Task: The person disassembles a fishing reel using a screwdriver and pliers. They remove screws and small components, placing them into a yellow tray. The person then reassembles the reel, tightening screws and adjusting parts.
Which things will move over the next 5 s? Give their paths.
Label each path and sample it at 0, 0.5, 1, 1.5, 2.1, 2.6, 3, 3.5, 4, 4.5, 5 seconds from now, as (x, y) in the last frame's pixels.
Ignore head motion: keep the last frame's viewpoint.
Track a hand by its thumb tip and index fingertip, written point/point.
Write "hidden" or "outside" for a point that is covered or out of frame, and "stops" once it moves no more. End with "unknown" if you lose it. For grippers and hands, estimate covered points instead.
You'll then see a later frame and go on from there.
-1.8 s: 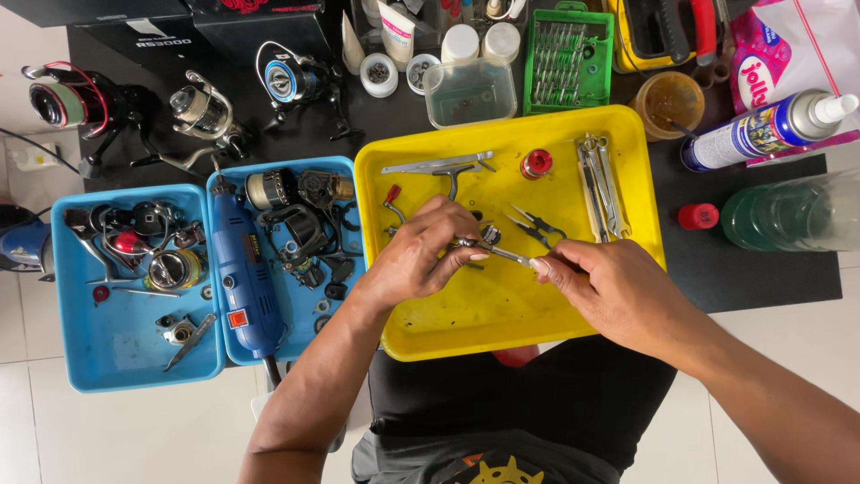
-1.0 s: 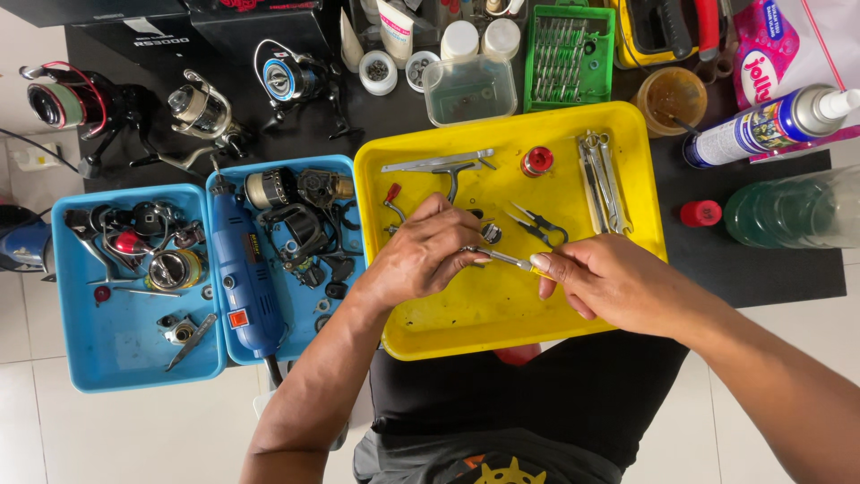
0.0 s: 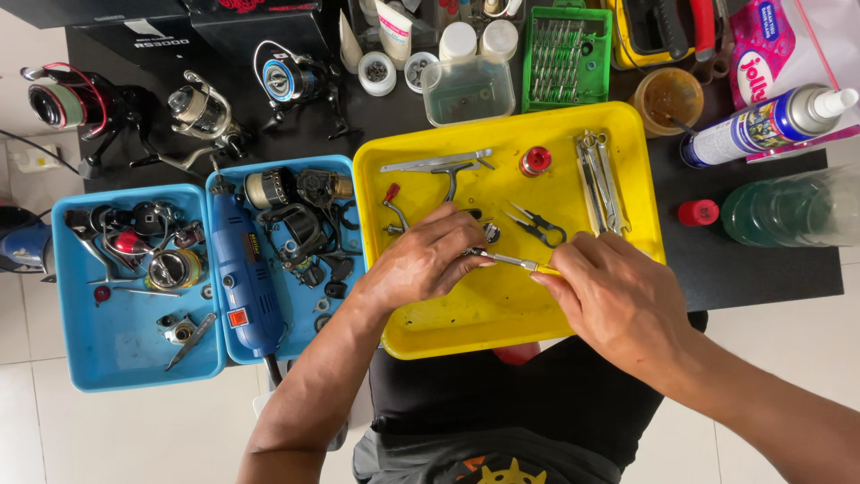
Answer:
yellow-handled utility knife: (543, 269) (552, 252) (517, 237) (523, 257) (534, 267) (553, 249) (547, 251) (544, 249) (546, 251) (549, 254) (548, 260)
curved silver reel bail wire: (473, 251) (461, 241) (468, 244) (482, 238) (478, 249) (439, 223) (453, 226) (448, 223) (452, 225) stops
left hand: (490, 261)/(488, 248) (486, 258)/(482, 226) (487, 266)/(478, 194) (479, 243)/(485, 236) (488, 255)/(494, 234) (431, 199)/(444, 204) (440, 207)/(449, 211) (436, 207)/(443, 203) (441, 211)/(448, 203) (450, 217)/(458, 206) (453, 221)/(460, 208)
right hand: (542, 281)/(558, 275) (553, 251)/(566, 244) (490, 255)/(493, 240) (505, 250)/(509, 236) (517, 268)/(510, 247) (552, 272)/(559, 234) (547, 267)/(561, 244) (552, 265)/(561, 243) (552, 266)/(561, 244) (561, 263)/(569, 258) (551, 274)/(563, 261)

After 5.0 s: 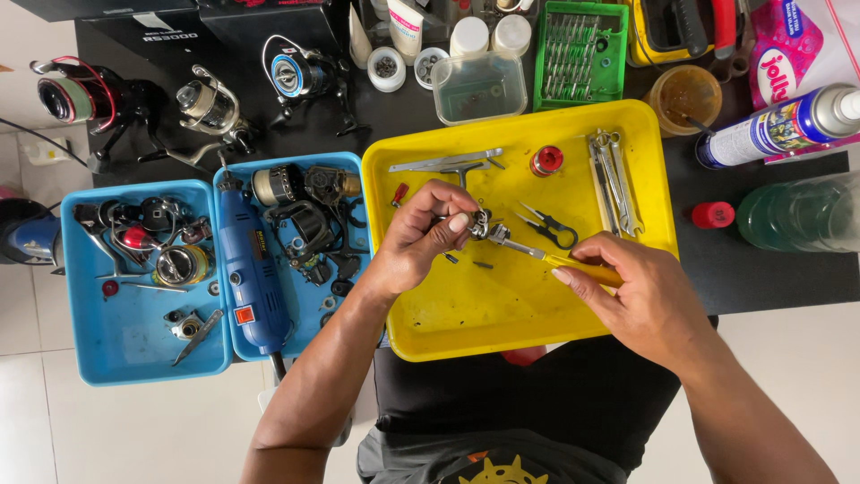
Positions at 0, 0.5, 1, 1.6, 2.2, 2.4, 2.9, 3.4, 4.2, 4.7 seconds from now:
yellow-handled utility knife: (559, 262) (560, 265) (557, 259) (524, 236) (513, 253) (525, 244) (562, 245) (559, 263) (556, 264) (562, 269)
left hand: (463, 221)/(470, 209) (465, 220)/(479, 210) (451, 211)/(467, 201) (483, 236)/(491, 206) (484, 229)/(490, 207) (482, 228)/(491, 209) (470, 232)/(464, 187) (474, 237)/(477, 221) (478, 241)/(479, 230) (484, 245)/(488, 235)
right hand: (562, 276)/(574, 263) (561, 280)/(569, 252) (563, 272)/(572, 261) (501, 254)/(513, 243) (507, 250)/(511, 242) (510, 251)/(513, 239) (563, 265)/(559, 248) (573, 282)/(572, 261) (570, 280)/(573, 265) (577, 284)/(581, 274)

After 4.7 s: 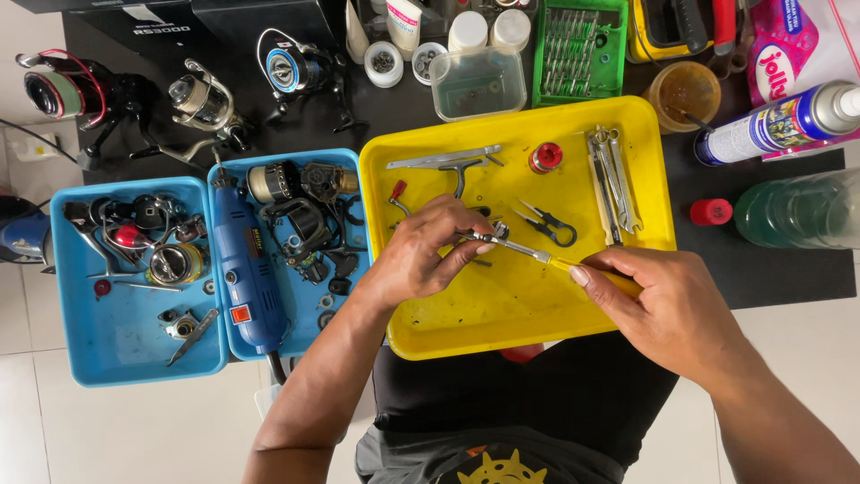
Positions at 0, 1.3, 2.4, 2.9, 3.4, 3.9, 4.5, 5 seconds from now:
yellow-handled utility knife: (563, 266) (565, 271) (531, 233) (535, 258) (523, 244) (506, 242) (518, 252) (572, 240)
curved silver reel bail wire: (469, 237) (478, 242) (466, 240) (462, 245) (483, 249) (483, 252) (473, 267) (470, 266)
small dark bail arm piece: hidden hidden (488, 259) (517, 268) (503, 284) stops
left hand: (485, 242)/(488, 232) (491, 248)/(499, 235) (493, 258)/(488, 230) (444, 222)/(451, 190) (482, 247)/(481, 215) (484, 249)/(490, 226) (473, 234)/(467, 218) (461, 238)/(455, 214)
right hand: (578, 281)/(582, 271) (567, 288)/(583, 274) (502, 265)/(502, 253) (535, 283)/(547, 270) (497, 250)/(505, 236) (500, 246)/(505, 237) (514, 262)/(514, 255) (532, 275)/(523, 261)

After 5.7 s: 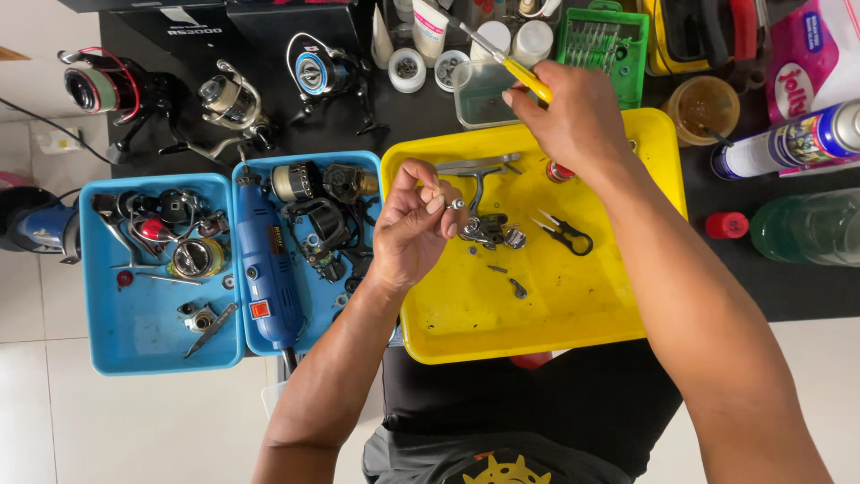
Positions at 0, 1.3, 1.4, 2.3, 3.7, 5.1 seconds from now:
yellow-handled utility knife: (516, 70) (511, 226) (513, 225) (551, 234) (576, 216) (550, 232)
curved silver reel bail wire: (451, 210) (488, 243) (492, 244) (489, 227) (479, 224) (495, 225)
left hand: (440, 200)/(431, 189) (476, 232)/(470, 212) (483, 234)/(479, 214) (468, 223)/(466, 201) (507, 256)/(514, 197) (493, 216)/(515, 190)
right hand: (509, 91)/(524, 97) (504, 233)/(507, 228) (503, 233)/(507, 230) (525, 261)/(522, 245) (545, 238)/(539, 235) (524, 246)/(528, 240)

